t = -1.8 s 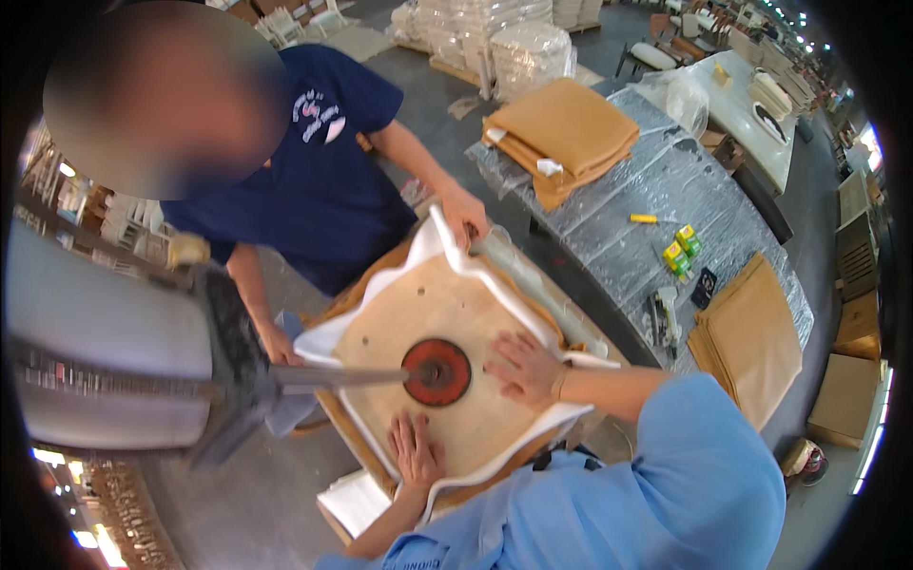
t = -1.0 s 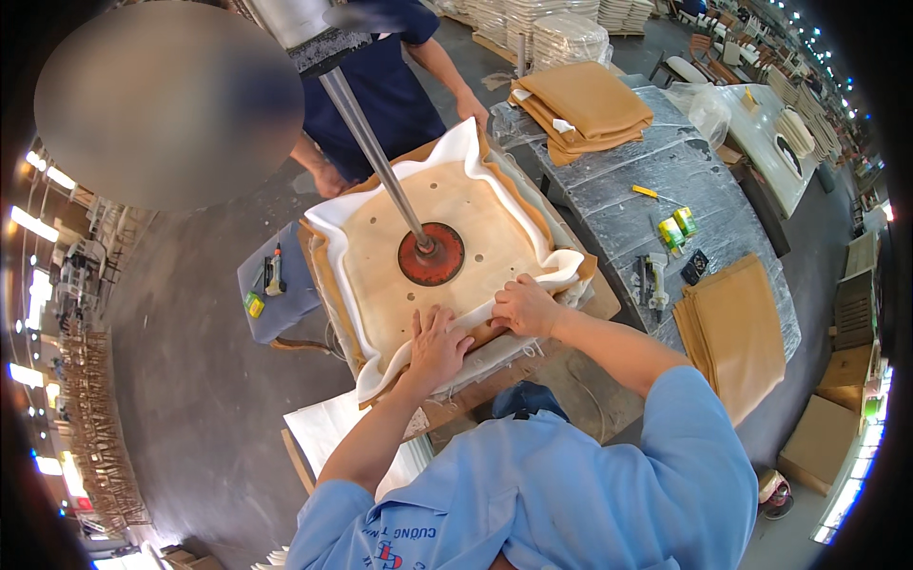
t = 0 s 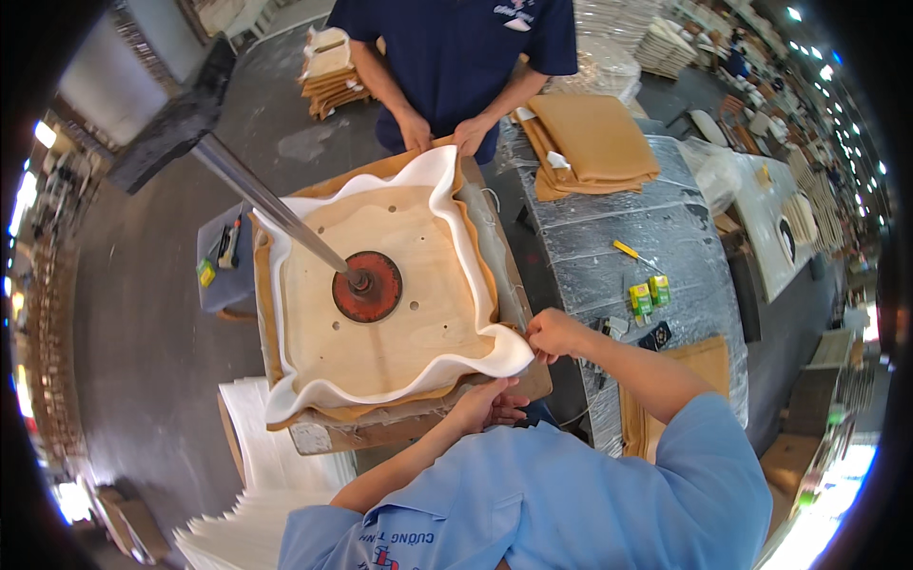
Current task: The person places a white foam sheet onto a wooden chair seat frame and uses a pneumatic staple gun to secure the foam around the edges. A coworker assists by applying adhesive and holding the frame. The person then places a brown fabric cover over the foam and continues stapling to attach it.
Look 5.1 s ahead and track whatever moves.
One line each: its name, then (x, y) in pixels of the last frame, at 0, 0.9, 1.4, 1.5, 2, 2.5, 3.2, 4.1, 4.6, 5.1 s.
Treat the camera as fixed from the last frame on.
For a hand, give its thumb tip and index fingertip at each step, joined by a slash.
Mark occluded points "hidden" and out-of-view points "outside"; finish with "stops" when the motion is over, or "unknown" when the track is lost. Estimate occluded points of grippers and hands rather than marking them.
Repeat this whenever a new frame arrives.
left hand: (505, 381)/(517, 384) (480, 366)/(505, 380) (395, 405)/(414, 413) (314, 439)/(322, 439) (295, 398)/(299, 406) (313, 386)/(312, 420) (298, 385)/(309, 403) (343, 395)/(372, 427) (346, 403)/(361, 434) (342, 396)/(363, 417)
right hand: (527, 345)/(524, 349) (495, 367)/(508, 383) (502, 362)/(520, 377) (503, 365)/(520, 379) (525, 363)/(523, 376) (317, 395)/(314, 425) (307, 393)/(309, 418) (416, 386)/(398, 408) (401, 390)/(400, 421) (416, 391)/(411, 420)

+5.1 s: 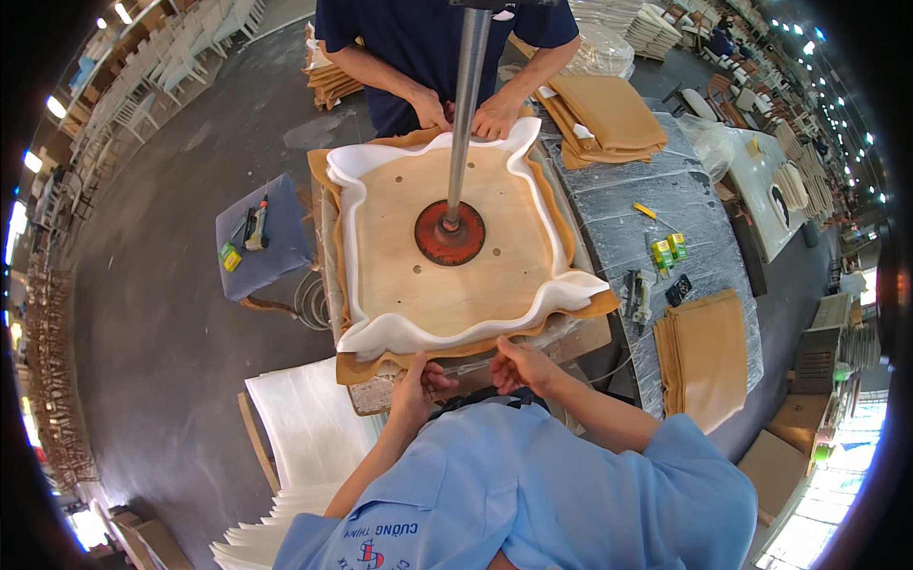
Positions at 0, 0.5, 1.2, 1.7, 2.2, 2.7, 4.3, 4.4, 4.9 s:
gray pneumatic staple gun: (638, 298) (638, 298) (638, 298) (638, 298) (638, 298) (634, 297) (580, 326) (574, 317) (561, 303)
left hand: (422, 350)/(444, 371) (486, 339)/(509, 353) (485, 336)/(499, 366) (483, 334)/(489, 369) (448, 340)/(461, 368) (476, 365)/(491, 370) (532, 311)/(522, 310) stops
right hand: (500, 334)/(494, 367) (528, 337)/(521, 353) (521, 327)/(528, 356) (521, 331)/(525, 356) (631, 318)/(627, 326) (634, 297)/(645, 293) (563, 336)/(563, 335) (559, 322)/(559, 321) (544, 310)/(551, 311)

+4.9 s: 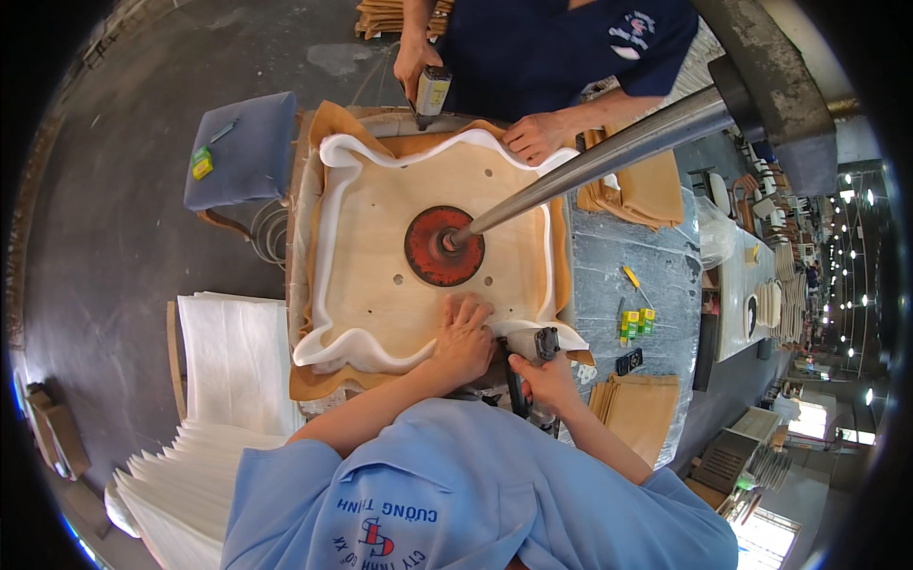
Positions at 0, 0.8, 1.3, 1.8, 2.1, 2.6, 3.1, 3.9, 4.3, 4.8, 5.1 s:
gray pneumatic staple gun: (529, 355) (527, 358) (525, 362) (525, 364) (522, 364) (489, 387) (437, 382) (451, 392) (524, 390) (530, 367) (526, 362)
left hand: (494, 345)/(486, 339) (494, 347)/(488, 342) (486, 379)/(483, 361) (399, 373)/(394, 360) (399, 372)/(388, 361) (404, 357)/(389, 357) (409, 351)/(397, 354) (418, 345)/(411, 339) (480, 359)/(470, 341) (489, 347)/(485, 342) (487, 348)/(482, 342)
right hand: (511, 357)/(516, 358) (509, 363)/(512, 361) (503, 354)/(509, 359) (500, 357)/(510, 363) (497, 360)/(506, 367) (471, 386)/(479, 386) (418, 384)/(424, 389) (430, 384)/(437, 380) (501, 384)/(506, 384) (502, 365)/(507, 370) (498, 358)/(510, 356)

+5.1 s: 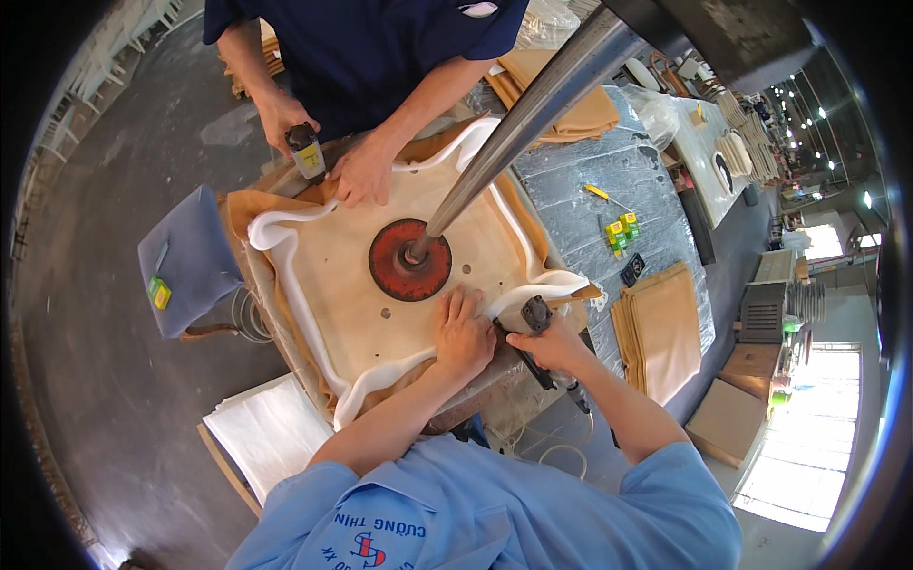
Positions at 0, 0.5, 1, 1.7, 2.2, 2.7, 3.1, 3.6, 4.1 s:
gray pneumatic staple gun: (534, 329) (533, 338) (531, 338) (520, 346) (512, 352) (507, 355) (504, 351) (496, 357) (493, 365)
left hand: (493, 331)/(486, 328) (490, 335)/(483, 332) (485, 339)/(476, 336) (479, 344)/(472, 340) (472, 347)/(465, 340) (464, 350)/(458, 345) (461, 352)/(456, 346) (454, 355)/(451, 350) (453, 351)/(452, 346)
right hand: (507, 337)/(517, 329) (508, 347)/(517, 348) (506, 349)/(516, 348) (500, 356)/(507, 354) (494, 360)/(501, 356) (487, 364)/(495, 357) (484, 360)/(495, 360) (476, 364)/(487, 364) (473, 372)/(488, 377)

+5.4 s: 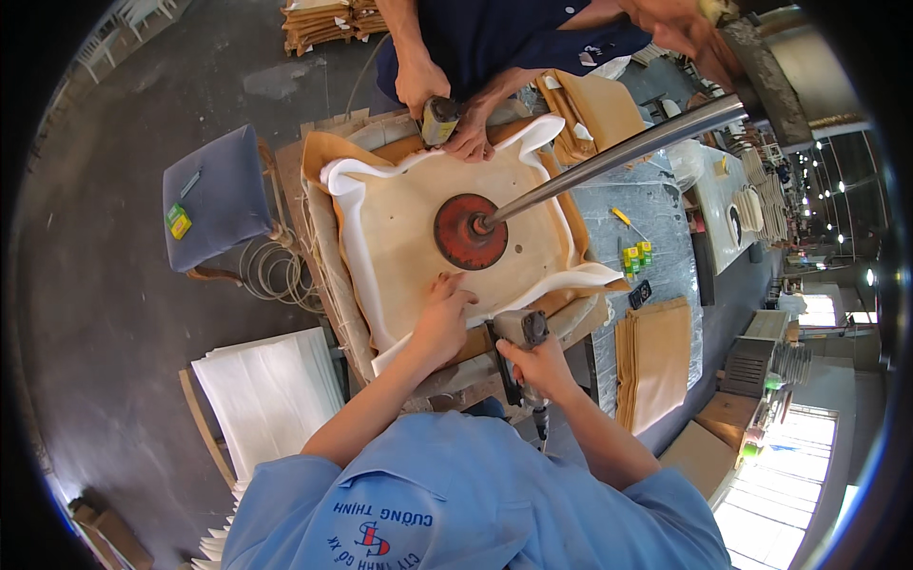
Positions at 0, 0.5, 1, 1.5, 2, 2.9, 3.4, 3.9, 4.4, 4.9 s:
gray pneumatic staple gun: (518, 341) (517, 340) (520, 342) (527, 350) (540, 366) (537, 355) (512, 354) (515, 347) stops
left hand: (463, 311)/(472, 303) (472, 376)/(478, 343) (482, 379)/(483, 345) (478, 379)/(478, 349) (448, 382)/(452, 356) (377, 315)/(353, 280) (385, 313)/(363, 280) (388, 311)/(373, 280) stops
right hand: (499, 347)/(505, 345) (497, 346)/(500, 347) (498, 347)/(502, 343) (504, 351)/(507, 350) (521, 362)/(527, 355) (513, 354)/(526, 334) (492, 356)/(505, 340) (492, 349)/(509, 330) stops

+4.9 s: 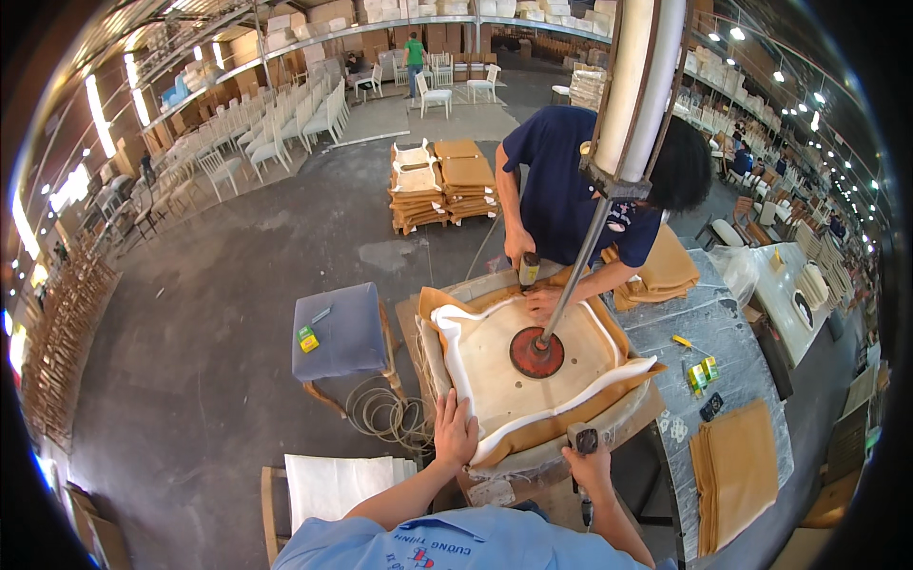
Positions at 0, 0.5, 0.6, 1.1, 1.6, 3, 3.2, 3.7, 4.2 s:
gray pneumatic staple gun: (582, 449) (582, 447) (583, 446) (615, 441) (600, 472) (619, 439) (616, 429) stops
left hand: (475, 417)/(467, 395) (475, 418)/(467, 397) (477, 418)/(469, 397) (506, 465)/(505, 434) (526, 454)/(536, 433) (582, 432)/(576, 430) (584, 432)/(578, 429) (586, 429)/(582, 430) (579, 437)/(573, 431)
right hand: (561, 452)/(577, 437) (562, 451)/(577, 434) (563, 451)/(579, 433) (595, 440)/(606, 433) (584, 471)/(588, 470) (604, 443)/(605, 444) (602, 431)/(604, 435) (599, 431)/(604, 435) (595, 429)/(602, 434)

